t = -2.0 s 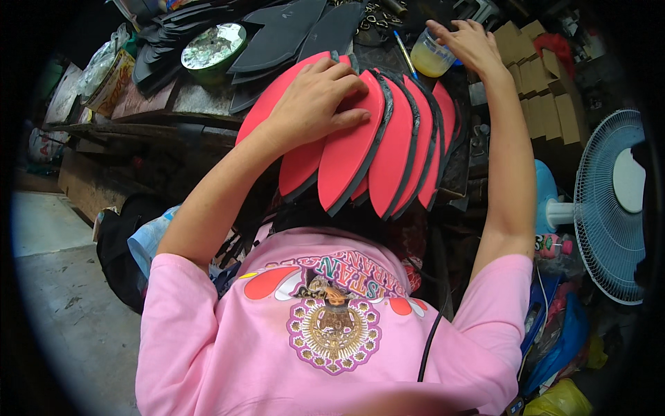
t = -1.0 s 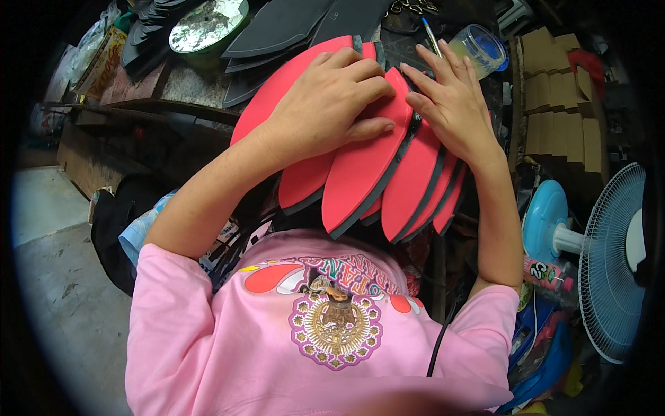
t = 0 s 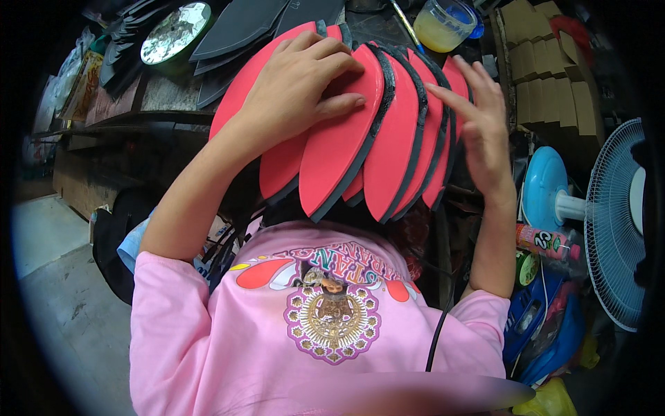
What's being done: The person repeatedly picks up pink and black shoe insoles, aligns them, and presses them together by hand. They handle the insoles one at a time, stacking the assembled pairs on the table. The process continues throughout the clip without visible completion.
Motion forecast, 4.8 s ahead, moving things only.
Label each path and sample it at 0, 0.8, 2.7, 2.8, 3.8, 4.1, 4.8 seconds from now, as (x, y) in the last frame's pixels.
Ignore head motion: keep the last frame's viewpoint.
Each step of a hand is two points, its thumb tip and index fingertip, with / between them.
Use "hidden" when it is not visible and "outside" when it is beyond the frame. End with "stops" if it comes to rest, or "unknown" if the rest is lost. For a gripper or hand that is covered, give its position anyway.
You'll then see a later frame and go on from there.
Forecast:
left hand: (358, 101)/(354, 69) (357, 101)/(354, 68) (343, 90)/(345, 71) (344, 90)/(345, 71) (340, 84)/(344, 67) stops
right hand: (448, 132)/(429, 88) (404, 151)/(420, 110) (468, 149)/(429, 114) (467, 149)/(429, 114) (462, 137)/(424, 109) stops

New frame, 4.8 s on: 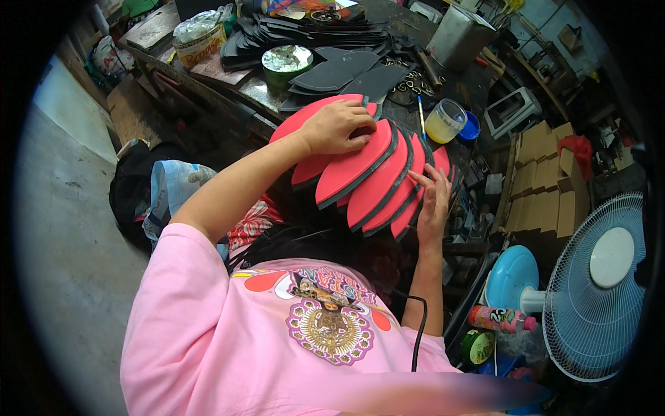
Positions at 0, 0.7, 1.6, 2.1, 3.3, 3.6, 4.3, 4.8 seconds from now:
right hand: (431, 188)/(412, 173) (426, 187)/(409, 173) (429, 186)/(412, 172) (426, 187)/(417, 171) (430, 189)/(417, 170) (433, 191)/(419, 171) (454, 107)/(458, 105) (454, 86)/(456, 106)

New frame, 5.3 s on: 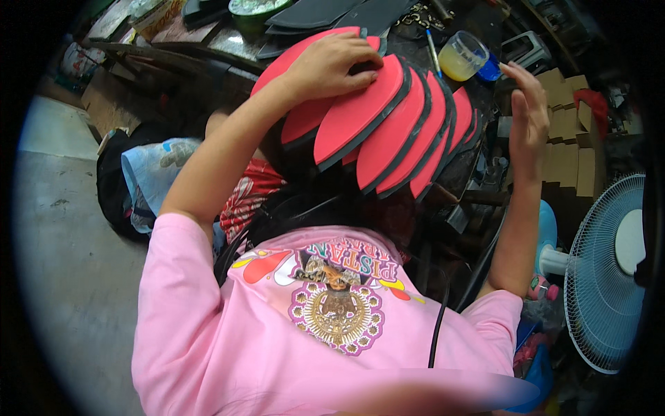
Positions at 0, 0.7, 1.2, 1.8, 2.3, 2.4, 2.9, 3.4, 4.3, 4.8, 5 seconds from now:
left hand: (371, 77)/(377, 63) (284, 122)/(297, 95) (272, 163)/(273, 155) (291, 186)/(295, 182) (293, 190)/(294, 187) (292, 193)/(293, 190) (280, 197)/(284, 196) (294, 196)/(293, 193) (287, 196)/(288, 191) (252, 197)/(253, 193) (257, 197)/(257, 191)
right hand: (512, 94)/(507, 67) (444, 135)/(453, 89) (446, 135)/(454, 89) (439, 132)/(451, 89) (444, 132)/(456, 91) (444, 133)/(456, 92) (489, 205)/(520, 199) (396, 276)/(428, 253) (400, 283)/(421, 258) (395, 274)/(421, 244) (397, 277)/(423, 237)

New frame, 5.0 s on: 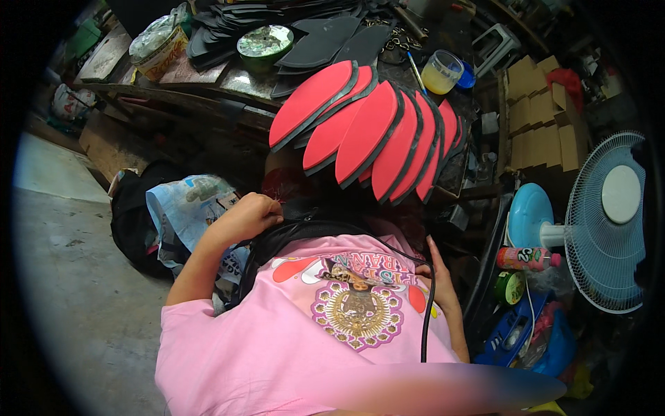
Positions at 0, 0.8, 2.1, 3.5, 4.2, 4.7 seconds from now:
pink and black insole: (312, 102) (312, 102) (323, 98) (318, 103) (369, 94) (362, 91)
left hand: (278, 221)/(278, 217) (263, 142)/(266, 136) (318, 70)/(317, 63) (316, 88)/(314, 70) (380, 113)/(381, 89) (361, 65)/(353, 48)
right hand: (413, 277)/(430, 237) (467, 169)/(502, 158) (457, 89)/(461, 71) (473, 109)/(464, 90) (461, 110)/(455, 88) (462, 109)/(457, 88)

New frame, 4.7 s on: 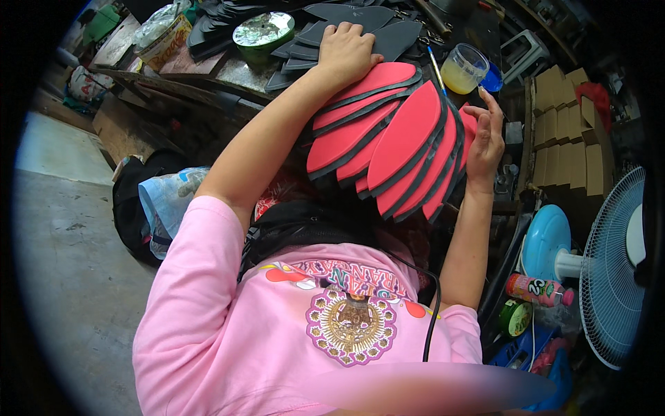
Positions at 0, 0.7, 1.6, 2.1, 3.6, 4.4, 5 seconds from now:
pink and black insole: (406, 135) (406, 135) (406, 135) (420, 144) (361, 155) (362, 182) (388, 141)
left hand: (377, 59)/(369, 40) (373, 45)/(359, 17) (385, 50)/(404, 44) (431, 124)/(432, 91) (385, 115)/(408, 83) (386, 163)/(418, 127) (411, 104)/(433, 72)
right hand: (487, 117)/(483, 92) (487, 119)/(480, 91) (525, 125)/(512, 93) (447, 114)/(493, 81) (468, 180)/(453, 111) (459, 181)/(432, 116) (463, 44)/(479, 52)

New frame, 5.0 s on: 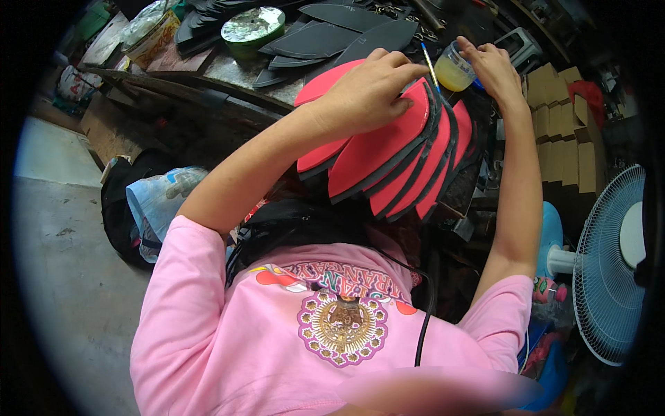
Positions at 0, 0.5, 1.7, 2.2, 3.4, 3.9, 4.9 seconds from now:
pink and black insole: (335, 81) (335, 81) (335, 81) (421, 85) (362, 100) (349, 84) (347, 90)
left hand: (405, 101)/(427, 69) (373, 44)/(368, 30) outside (395, 51)/(403, 45) (392, 61)/(412, 53) (378, 36)/(396, 30) (384, 47)/(404, 37)
right hand: (458, 41)/(474, 49) (457, 30)/(470, 52) (385, 104)/(407, 49) (452, 58)/(475, 39) (437, 61)/(418, 36) (427, 74)/(403, 49) (404, 85)/(388, 51)

